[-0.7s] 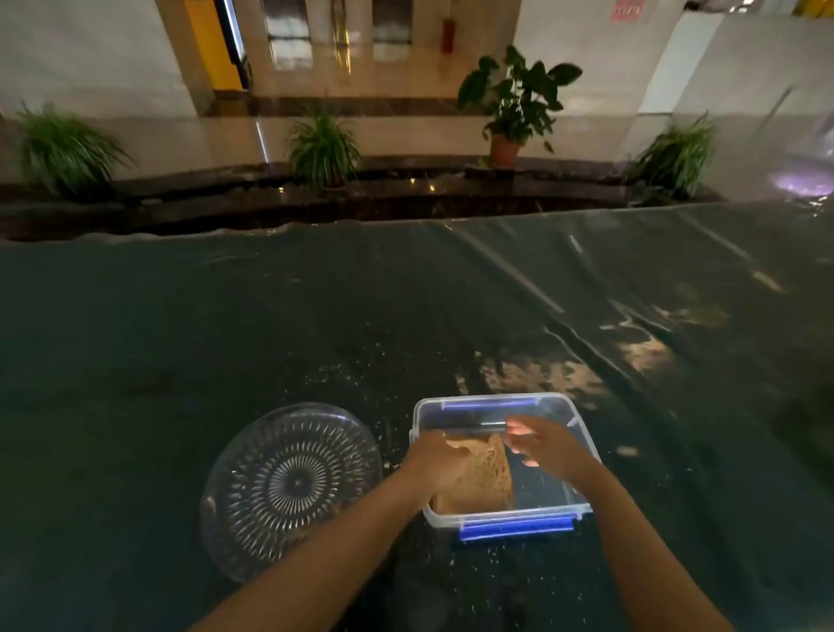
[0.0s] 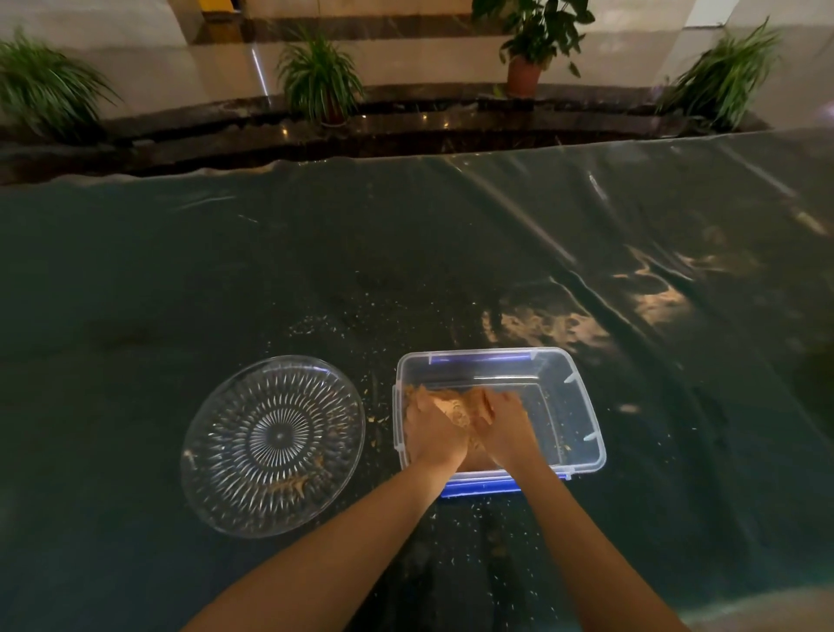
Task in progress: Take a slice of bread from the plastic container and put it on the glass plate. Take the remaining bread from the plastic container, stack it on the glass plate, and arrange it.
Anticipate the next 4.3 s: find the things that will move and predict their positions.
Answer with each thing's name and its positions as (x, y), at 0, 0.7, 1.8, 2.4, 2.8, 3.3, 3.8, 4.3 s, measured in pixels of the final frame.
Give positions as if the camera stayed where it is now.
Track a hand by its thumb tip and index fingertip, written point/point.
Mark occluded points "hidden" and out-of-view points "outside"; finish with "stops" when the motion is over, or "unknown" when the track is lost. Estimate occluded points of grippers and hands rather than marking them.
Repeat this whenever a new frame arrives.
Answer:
slice of brown bread: (459, 422) (450, 382) (291, 403) (277, 402) (274, 394) stops
stack of brown bread slices: hidden (456, 435) (456, 435) (456, 435) (456, 435) (452, 427) (466, 408) (458, 356)
left hand: (464, 409)/(415, 380) (417, 365)/(423, 356) (241, 411)/(236, 384) (267, 368)/(274, 334) (449, 391)/(447, 376) unknown
right hand: (474, 409)/(477, 399) (456, 335)/(452, 314) (299, 391)/(303, 380) (353, 342)/(350, 346) (485, 372)/(484, 377) (478, 412)/(480, 420) (470, 370)/(476, 374) (478, 329)/(479, 324)

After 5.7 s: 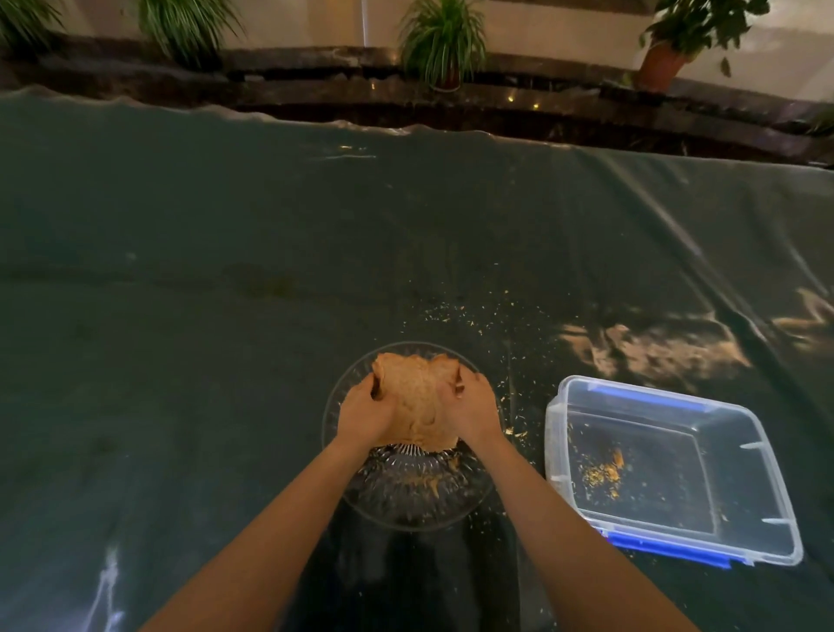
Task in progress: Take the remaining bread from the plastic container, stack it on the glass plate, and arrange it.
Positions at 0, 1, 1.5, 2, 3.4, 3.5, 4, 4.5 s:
stack of brown bread slices: (416, 401) (417, 416) (417, 425) (415, 424) (412, 439) stops
left hand: (391, 391)/(396, 383) (389, 413)/(385, 410) (389, 426)/(385, 407) (386, 422)/(369, 389) (379, 445)/(378, 409) (382, 444)/(383, 416) (375, 455)/(376, 419) (392, 458)/(389, 432)
right hand: (441, 381)/(452, 368) (434, 401)/(447, 389) (443, 418)/(453, 397) (439, 418)/(455, 395) (434, 447)/(444, 426) (436, 448)/(444, 428) (448, 455)/(456, 428) (448, 452)/(452, 427)

